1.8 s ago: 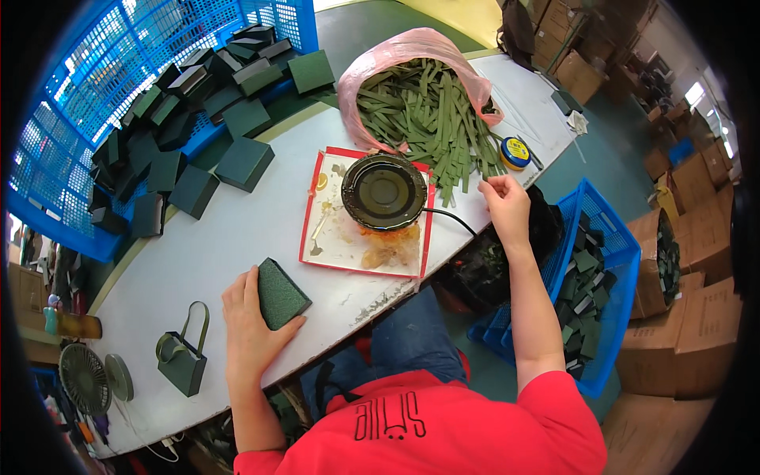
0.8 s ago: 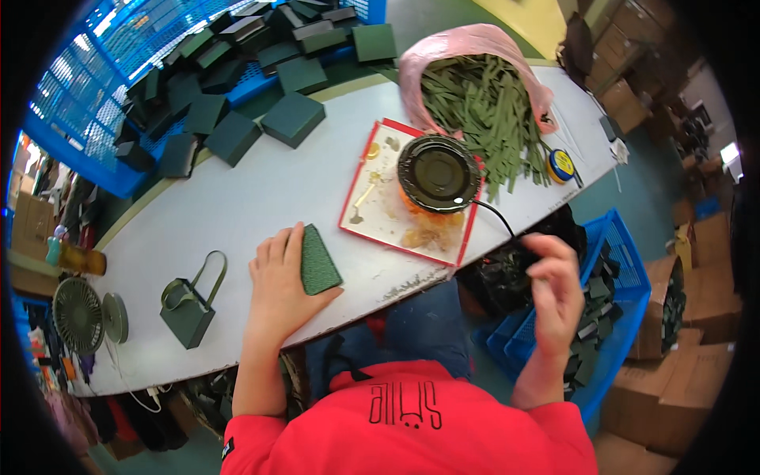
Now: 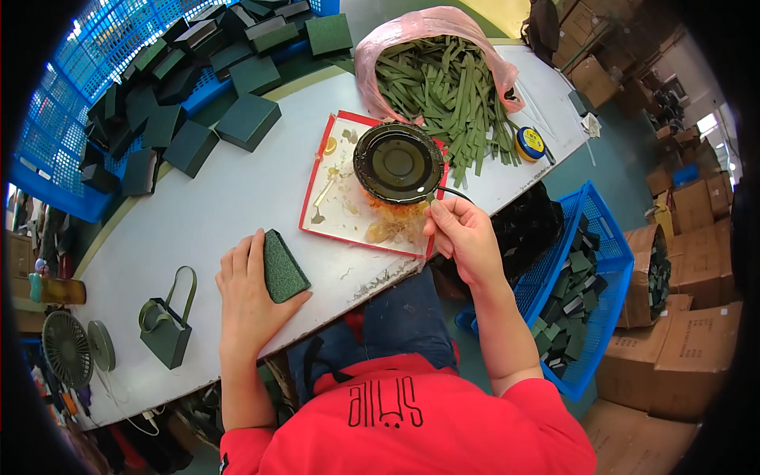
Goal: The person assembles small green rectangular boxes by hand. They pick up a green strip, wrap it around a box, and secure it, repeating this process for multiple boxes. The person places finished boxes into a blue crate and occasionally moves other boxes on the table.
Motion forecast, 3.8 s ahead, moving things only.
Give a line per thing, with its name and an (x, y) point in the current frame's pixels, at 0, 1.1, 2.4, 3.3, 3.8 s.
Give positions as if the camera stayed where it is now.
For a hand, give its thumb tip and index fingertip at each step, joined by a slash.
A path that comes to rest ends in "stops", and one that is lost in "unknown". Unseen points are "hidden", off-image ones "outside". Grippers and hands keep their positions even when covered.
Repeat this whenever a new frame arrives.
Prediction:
dark green rectangular box: (283, 267) (301, 287) (326, 302) (324, 293) (322, 303)
olive green ribbon strip: (429, 222) (399, 269) (360, 315) (365, 303) (392, 295)
left hand: (298, 296)/(258, 233) (322, 324)/(291, 243) (337, 329)/(324, 257) (336, 321)/(317, 246) (336, 335)/(312, 257)
right hand: (435, 203)/(427, 211) (404, 273)/(403, 278) (356, 319)/(362, 325) (381, 289)/(377, 275) (416, 274)/(392, 263)

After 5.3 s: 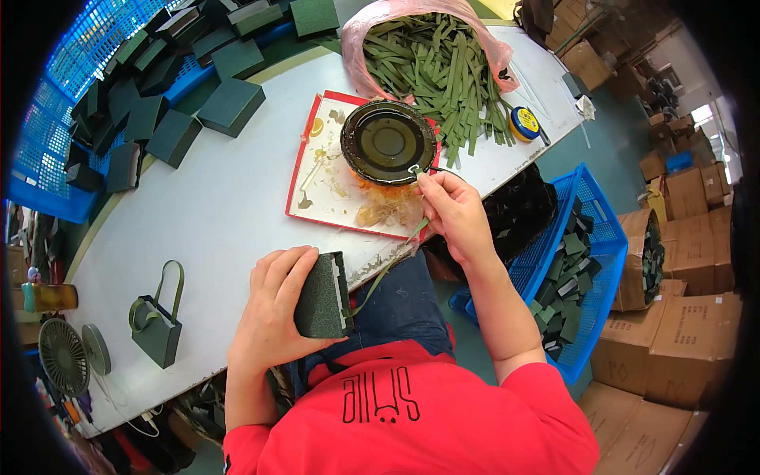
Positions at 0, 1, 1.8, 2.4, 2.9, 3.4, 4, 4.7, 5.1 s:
dark green rectangular box: hidden (328, 311) (333, 312) (320, 307) (334, 314) (323, 311) (227, 276) (238, 273) (258, 274)
olive green ribbon strip: (395, 258) (395, 332) (394, 332) (376, 299) (369, 321) (369, 304) (205, 200) (225, 257) (257, 293)
olive green ribbon strip: hidden hidden hidden hidden hidden hidden (506, 128) (497, 147) (453, 190)
right hand: (423, 176)/(418, 191) (364, 282)/(367, 292) (362, 286)/(373, 290) (398, 254)/(400, 238) (355, 285)/(361, 287) (471, 210)/(454, 216) (511, 141)/(512, 137) (501, 145)/(496, 141) (472, 195)/(462, 192)

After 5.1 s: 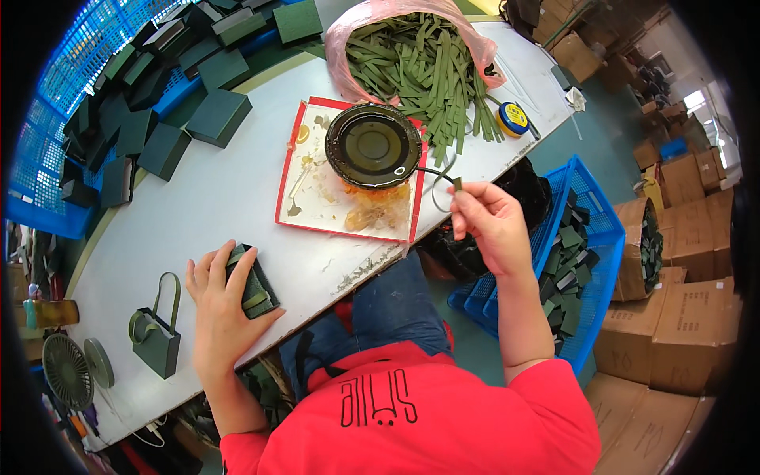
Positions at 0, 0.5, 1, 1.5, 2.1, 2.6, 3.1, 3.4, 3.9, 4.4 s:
dark green rectangular box: (252, 283) (259, 286) (260, 286) (283, 293) (301, 301) (298, 297) (308, 297) (290, 287) (291, 302) (277, 301)
olive green ribbon strip: (252, 302) (259, 305) (261, 305) (280, 324) (294, 331) (297, 330) (311, 331) (293, 321) (290, 338) (273, 333)
olive green ribbon strip: (441, 190) (412, 203) (408, 205) (374, 262) (342, 306) (338, 307) (358, 302) (338, 295) (370, 282) (382, 267)
left hand: (270, 314)/(249, 254) (276, 317)/(259, 258) (275, 318)/(258, 257) (314, 331)/(269, 240) (326, 334)/(295, 243) (317, 320)/(295, 249) (319, 318)/(312, 251) (319, 317)/(282, 241) (319, 332)/(278, 256) (302, 333)/(260, 259)
right hand: (460, 194)/(450, 191) (413, 183)/(408, 196) (409, 177)/(416, 194) (374, 277)/(377, 281) (330, 321)/(346, 325) (335, 303)/(337, 305) (330, 311)/(339, 308) (362, 281)/(352, 271) (408, 252)/(385, 246) (442, 210)/(427, 205)

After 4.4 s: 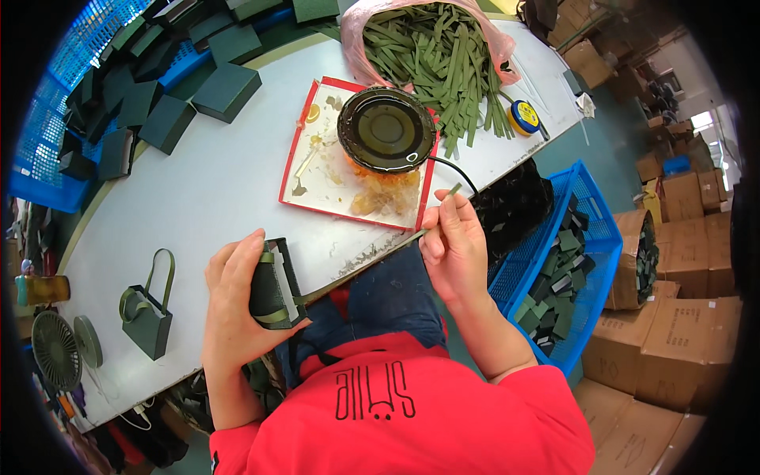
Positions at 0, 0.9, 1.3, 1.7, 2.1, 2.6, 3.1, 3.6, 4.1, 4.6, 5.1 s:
dark green rectangular box: (275, 284) (302, 283) (305, 285) (317, 301) (318, 305) (320, 308) (308, 301) (321, 306) (308, 294) (199, 289) (135, 344)
olive green ribbon strip: (270, 317) (297, 318) (300, 320) (308, 336) (309, 339) (318, 345) (301, 334) (320, 341) (306, 323) (215, 310) (132, 324)
olive green ribbon strip: (386, 254) (387, 264) (396, 285) (378, 326) (382, 331) (389, 333) (358, 302) (365, 317) (351, 291) (218, 271) hidden
left hand: (299, 318)/(261, 239) (324, 317)/(297, 234) (328, 320)/(302, 234) (336, 336)/(315, 245) (332, 332)/(320, 250) (327, 336)/(337, 269) (316, 325)/(316, 253) (325, 335)/(338, 264) (324, 334)/(295, 244) (227, 316)/(168, 261) (176, 265)/(126, 228)
right hand: (452, 200)/(436, 193) (414, 170)/(408, 184) (398, 218)/(398, 227) (345, 273)/(356, 281) (342, 276)/(360, 288) (346, 283)/(367, 292) (376, 238)/(370, 231) (339, 275)/(355, 280) (376, 240)/(357, 237) (450, 199)/(443, 228) (463, 199)/(453, 200)

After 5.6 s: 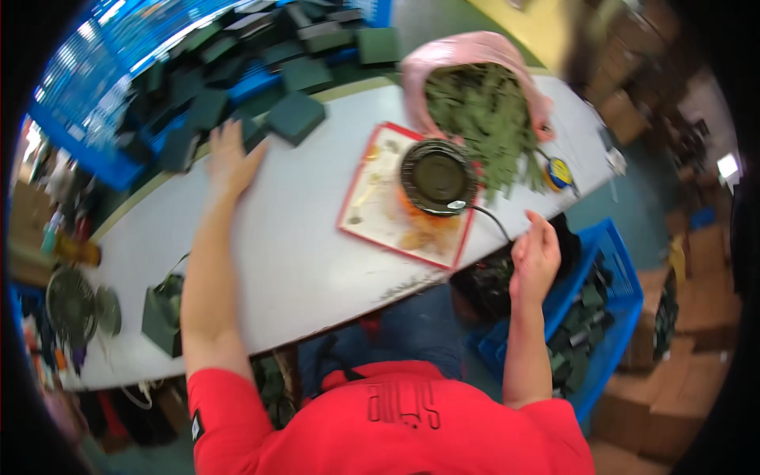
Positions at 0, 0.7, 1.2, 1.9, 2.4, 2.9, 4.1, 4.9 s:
dark green rectangular box: (241, 131) (306, 268) (288, 287) (311, 289) (322, 286) (322, 286) (354, 299) (343, 289)
olive green ribbon strip: hidden hidden (511, 190) (522, 220) (467, 239) (462, 240) (425, 285) (402, 303)
left hand: (266, 146)/(239, 122) (314, 295)/(310, 241) (287, 339)/(304, 260) (315, 327)/(309, 250) (329, 320)/(321, 247) (328, 321)/(320, 248) (359, 334)/(365, 248) (354, 326)/(346, 241)
right hand: (538, 221)/(528, 215) (503, 179)/(499, 169) (508, 190)/(508, 179) (529, 208)/(522, 200) (474, 226)/(467, 233) (467, 216)/(466, 230) (372, 322)/(387, 331) (415, 312)/(409, 313)

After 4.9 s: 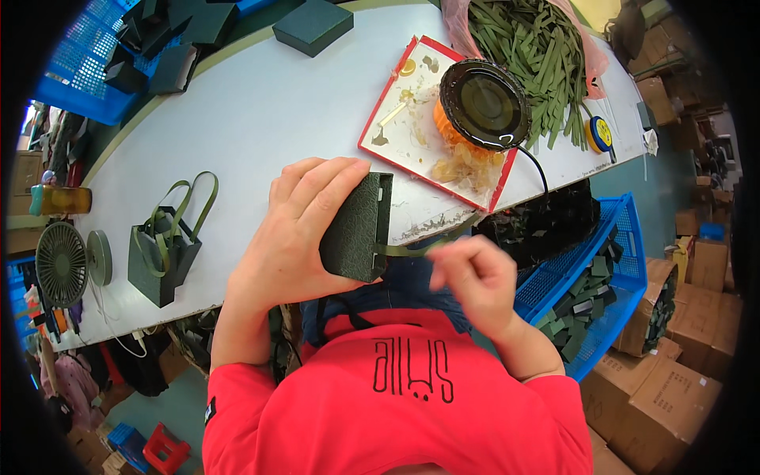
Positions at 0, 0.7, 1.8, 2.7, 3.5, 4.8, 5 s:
dark green rectangular box: (356, 227) (330, 234) (366, 237) (377, 257) (376, 257) (382, 258) (363, 242)
olive green ribbon strip: (425, 246) (439, 237) (440, 228) (418, 292) (411, 278) (414, 261) (434, 243)
left hand: (365, 271)/(363, 166) (347, 280)/(331, 178) (373, 281)/(374, 183) (375, 293)/(397, 196) (371, 284)/(403, 207) (369, 284)/(401, 207) (360, 277)/(374, 188)
right hand: (440, 259)/(432, 258) (505, 218)/(483, 199) (501, 150)/(485, 165) (421, 236)/(420, 252) (412, 231)/(406, 245) (417, 246)/(412, 255) (467, 229)/(460, 230)

